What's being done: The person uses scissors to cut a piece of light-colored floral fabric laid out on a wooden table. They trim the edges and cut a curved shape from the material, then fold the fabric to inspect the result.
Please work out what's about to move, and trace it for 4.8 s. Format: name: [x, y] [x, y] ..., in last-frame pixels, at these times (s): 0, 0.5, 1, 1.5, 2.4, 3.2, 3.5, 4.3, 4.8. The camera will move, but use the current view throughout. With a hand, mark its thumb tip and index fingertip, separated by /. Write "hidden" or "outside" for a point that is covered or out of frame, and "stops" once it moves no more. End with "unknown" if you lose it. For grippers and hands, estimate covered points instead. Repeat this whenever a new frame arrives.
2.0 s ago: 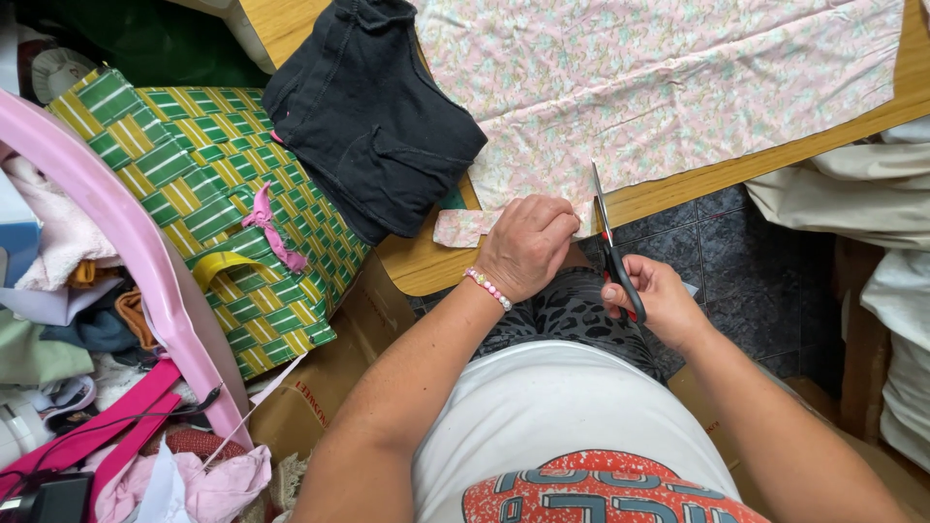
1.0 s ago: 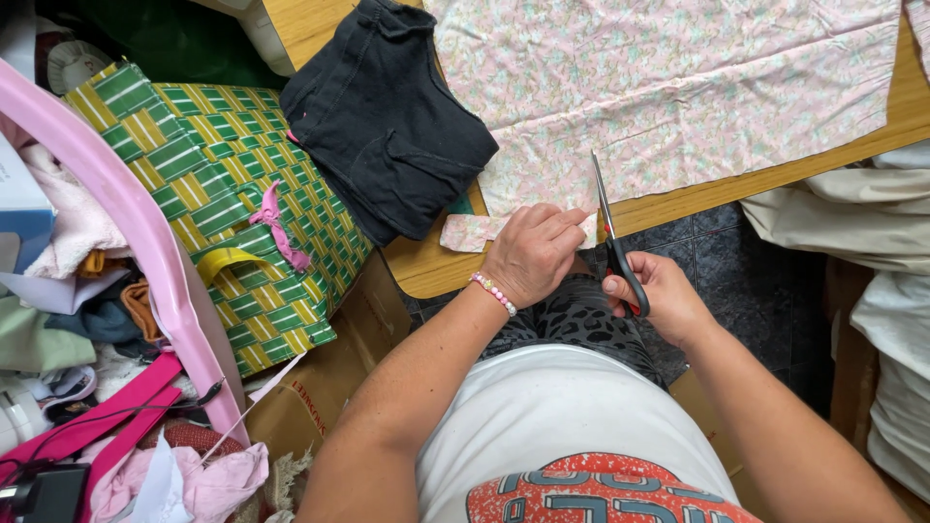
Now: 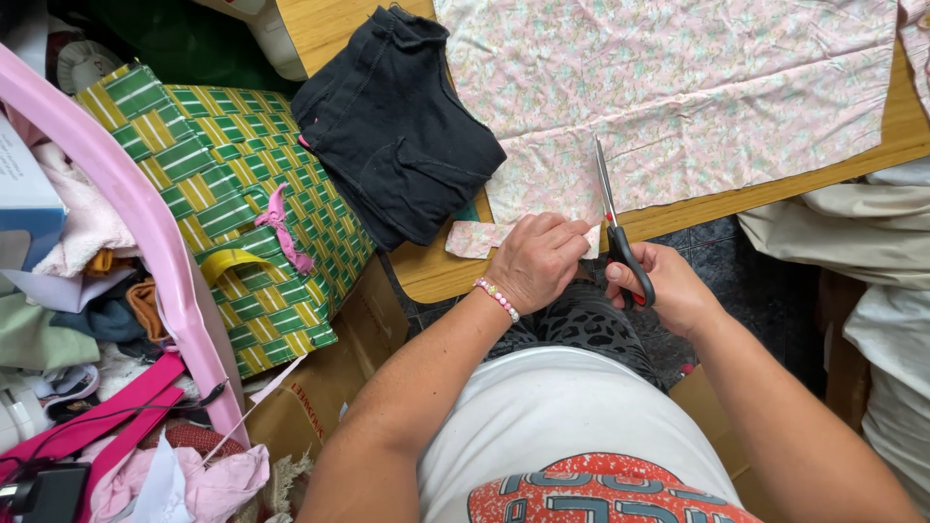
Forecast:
scissors with black and red handles: [612, 222] [610, 213] [608, 205] [606, 195] [603, 161] [603, 147] [602, 145] [643, 213] outside
left hand: [578, 248]/[579, 249] [576, 249]/[577, 249] [577, 248]/[577, 250] [576, 248]/[578, 250] [577, 248]/[577, 252] [577, 248]/[576, 254] [577, 248]/[575, 253] [572, 246]/[574, 247] [720, 184]/[740, 153]
right hand: [600, 268]/[615, 277] [597, 260]/[614, 271] [594, 248]/[611, 263] [593, 238]/[610, 255] [586, 204]/[602, 225] [588, 188]/[604, 211] [585, 188]/[603, 211] [640, 269]/[660, 277] outside

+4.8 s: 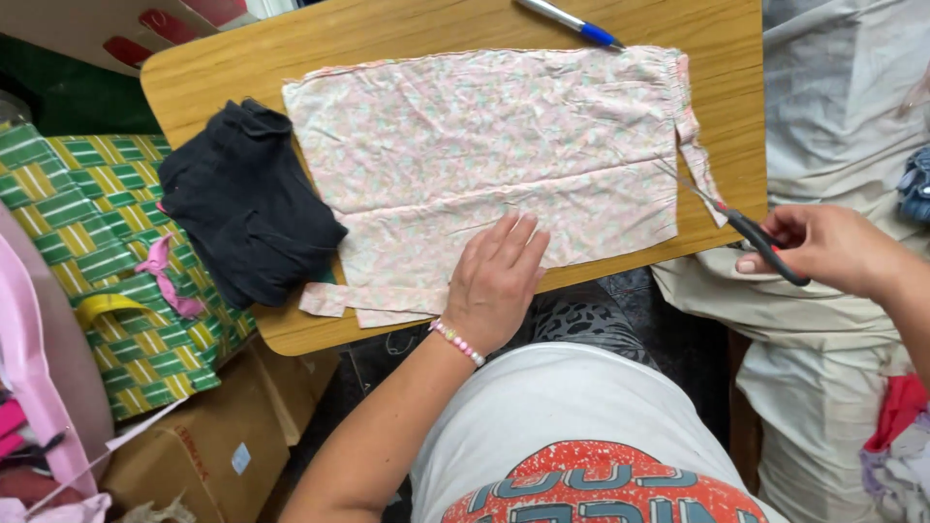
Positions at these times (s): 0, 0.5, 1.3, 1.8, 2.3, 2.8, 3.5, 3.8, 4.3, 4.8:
scissors with black and red handles: [725, 211] [771, 168] [744, 130] [730, 120] [724, 119] [727, 117] [717, 123] [716, 121] [704, 124] [696, 128]
left hand: [533, 261]/[542, 237] [651, 247]/[642, 153] [663, 256]/[659, 161] [669, 252]/[663, 159] stops
right hand: [739, 274]/[760, 262] [808, 220]/[837, 210] [787, 169]/[806, 138] [784, 146]/[798, 105] [777, 144]/[796, 104] [776, 145]/[802, 102] [767, 153]/[787, 112] [767, 149]/[788, 111] [751, 158]/[774, 116] [740, 163]/[767, 121]

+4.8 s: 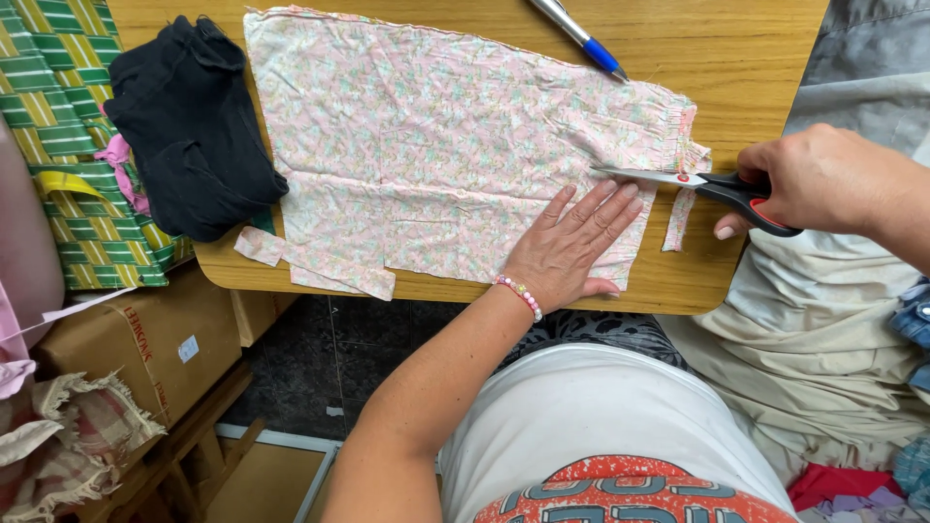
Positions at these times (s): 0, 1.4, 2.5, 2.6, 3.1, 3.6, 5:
scissors with black and red handles: [693, 180] [667, 174] [656, 171] [654, 171] [643, 171] [634, 171] [614, 176]
left hand: [617, 296]/[639, 205] [618, 297]/[638, 207] [617, 297]/[639, 208] [617, 296]/[638, 208] [616, 296]/[638, 207] [618, 297]/[637, 208] [498, 290]/[521, 196]
right hand: [719, 234]/[768, 198] [698, 226]/[725, 199] [698, 211]/[723, 194] [684, 223]/[720, 196] [671, 218]/[716, 192] [665, 215]/[706, 194] [636, 226]/[668, 204]

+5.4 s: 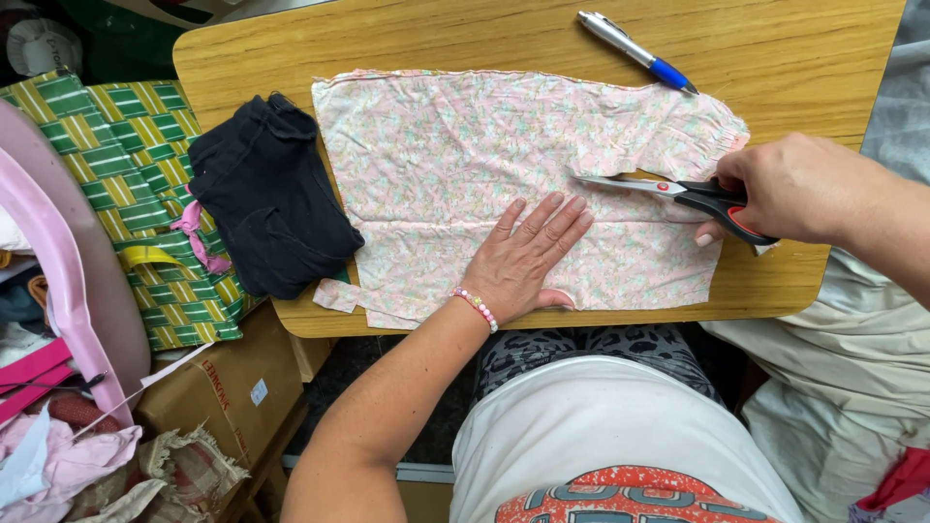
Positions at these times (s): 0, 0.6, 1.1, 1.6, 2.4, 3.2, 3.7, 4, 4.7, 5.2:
scissors with black and red handles: [673, 189] [664, 191] [655, 195] [643, 197] [624, 205] [610, 204] [603, 202] [601, 203] [590, 198] [582, 193]
right hand: [716, 226]/[746, 209] [690, 242]/[722, 220] [680, 243]/[726, 227] [661, 248]/[705, 229] [629, 260]/[686, 244] [609, 260]/[666, 248] [603, 259]/[654, 248] [600, 259]/[653, 252] [588, 256]/[639, 247] [580, 250]/[631, 243]

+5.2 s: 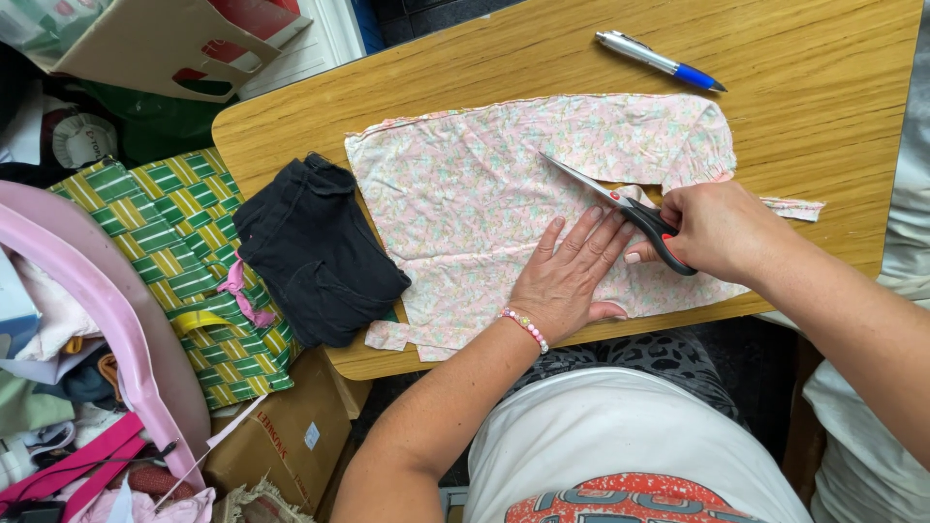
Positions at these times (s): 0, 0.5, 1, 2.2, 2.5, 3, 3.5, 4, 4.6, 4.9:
scissors with black and red handles: [623, 202] [634, 200] [670, 123] [664, 94] [666, 90] [654, 100] [642, 111] [642, 110] [636, 117] [629, 123]
left hand: [625, 318]/[628, 229] [630, 318]/[632, 227] [638, 313]/[645, 225] [640, 305]/[649, 210] stops
right hand: [630, 259]/[682, 245] [644, 256]/[697, 236] [746, 121]/[753, 99] [735, 113]/[758, 41] [739, 104]/[759, 30] [724, 118]/[740, 53] [714, 132]/[724, 66] [709, 131]/[723, 68] [705, 124]/[711, 80] [703, 90]/[699, 84]

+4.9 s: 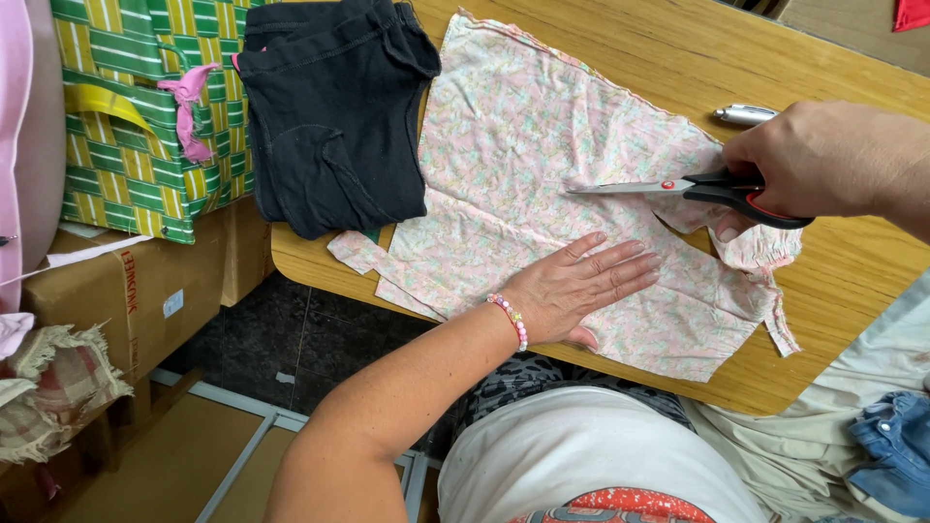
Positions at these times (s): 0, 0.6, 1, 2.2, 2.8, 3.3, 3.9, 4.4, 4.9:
scissors with black and red handles: [677, 186] [680, 185] [668, 187] [645, 189] [632, 191] [620, 191] [823, 240] [885, 253] [858, 195]
light pink floral fabric: [574, 202] [574, 202] [574, 202] [574, 202] [574, 202] [574, 202] [574, 202] [571, 148] [569, 166]
left hand: [590, 352]/[655, 276] [590, 352]/[654, 277] [589, 352]/[653, 276] [588, 352]/[653, 276] [588, 352]/[653, 277] [586, 353]/[653, 276] [601, 361]/[667, 288] [516, 244]/[518, 187] [444, 218]/[450, 213]
right hand: [757, 198]/[754, 191] [751, 202]/[761, 192] [746, 199]/[734, 193] [724, 208]/[723, 203] [697, 212]/[706, 200] [684, 210]/[691, 198] [792, 318]/[878, 308] [829, 308]/[885, 329] [818, 267]/[880, 265]

